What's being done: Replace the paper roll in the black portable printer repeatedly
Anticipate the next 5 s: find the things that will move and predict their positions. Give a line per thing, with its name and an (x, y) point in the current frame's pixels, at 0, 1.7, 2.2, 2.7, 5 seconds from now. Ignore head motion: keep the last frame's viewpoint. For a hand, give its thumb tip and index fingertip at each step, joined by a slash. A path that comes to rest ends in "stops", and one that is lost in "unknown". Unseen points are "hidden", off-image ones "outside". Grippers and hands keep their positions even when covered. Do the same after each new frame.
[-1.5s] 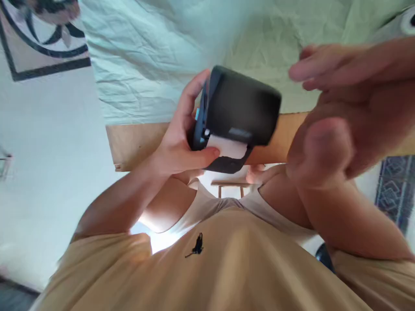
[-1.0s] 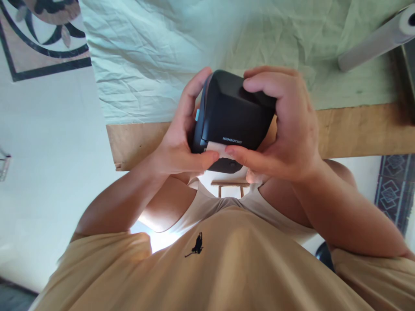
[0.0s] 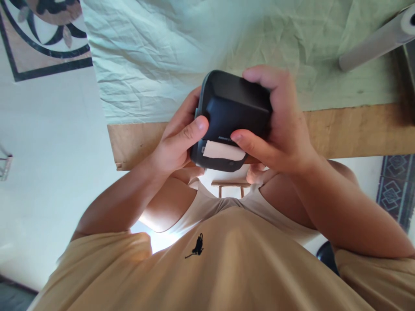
black portable printer: (230, 121) (229, 109) (230, 114) (230, 113) (229, 117)
thin paper roll with wide black core: hidden (231, 120) (233, 126) (377, 53) hidden
white paper roll with narrow core: (379, 41) (379, 41) (379, 41) hidden (249, 106)
right hand: (231, 145)/(236, 82) (260, 99)/(283, 114) (234, 135)/(230, 106) (410, 30)/(363, 22) (244, 117)/(236, 90)

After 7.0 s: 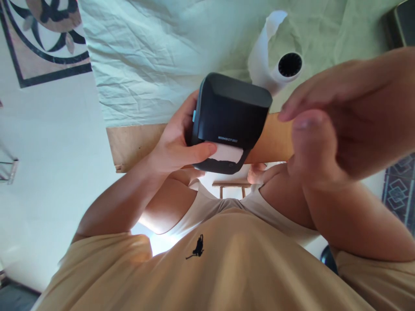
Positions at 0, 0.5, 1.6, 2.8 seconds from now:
left hand: (211, 144)/(215, 109) (197, 117)/(219, 95) (191, 119)/(220, 98) (177, 94)/(214, 88)
right hand: (282, 110)/(269, 127) (233, 131)/(241, 92) (227, 137)/(239, 94) (226, 137)/(237, 91)

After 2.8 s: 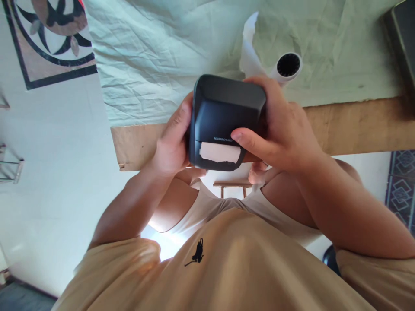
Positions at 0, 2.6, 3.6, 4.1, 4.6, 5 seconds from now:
thin paper roll with wide black core: (281, 69) (281, 69) (281, 69) (281, 69) (281, 69) (285, 87)
white paper roll with narrow core: (220, 153) (223, 129) (312, 77) (345, 57) (357, 48) (357, 48)
left hand: (178, 94)/(214, 88) (190, 99)/(217, 100) (192, 97)/(224, 95) (192, 97)/(226, 96) (182, 95)/(225, 95) (189, 100)/(226, 98)
right hand: (226, 135)/(237, 91) (243, 110)/(240, 111) unknown

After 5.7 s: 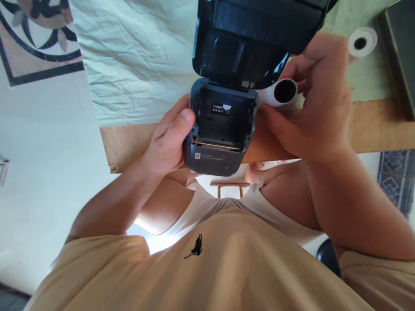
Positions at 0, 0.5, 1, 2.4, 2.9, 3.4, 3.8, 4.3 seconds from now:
thin paper roll with wide black core: (280, 93) (280, 94) hidden (278, 90) (266, 98) (249, 109) (230, 112) (224, 112)
left hand: (185, 100)/(221, 98) (185, 98)/(223, 98) (181, 98)/(220, 98) (182, 97)/(220, 98) (176, 103)/(217, 96) (198, 127)/(213, 96) (199, 128)/(215, 98) (197, 127)/(216, 108)
right hand: (264, 109)/(274, 60) (265, 103)/(265, 88) unknown

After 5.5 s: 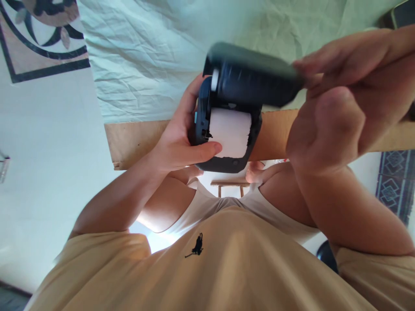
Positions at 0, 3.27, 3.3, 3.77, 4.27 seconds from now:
thin paper roll with wide black core: (230, 130) (228, 118) (229, 118) (232, 119) (358, 76)
left hand: (217, 159)/(213, 75) (201, 93)/(221, 100) (202, 94)/(223, 100) (211, 99)/(225, 109) (201, 95)/(221, 101)

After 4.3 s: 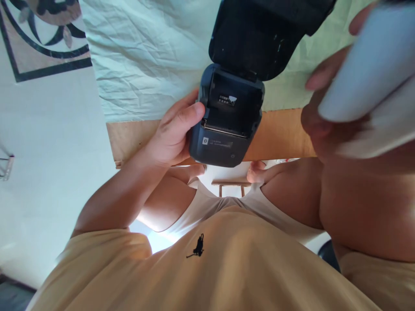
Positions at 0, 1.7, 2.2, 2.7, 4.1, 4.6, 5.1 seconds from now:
thin paper roll with wide black core: (370, 73) (286, 82) stops
white paper roll with narrow core: hidden hidden hidden (248, 93) (229, 122) (230, 125) (228, 145)
left hand: (205, 94)/(224, 100) (200, 96)/(227, 96) (203, 94)/(224, 100) (199, 96)/(222, 97) (219, 133)/(215, 74) (214, 135)/(215, 71) (214, 135)/(215, 72)

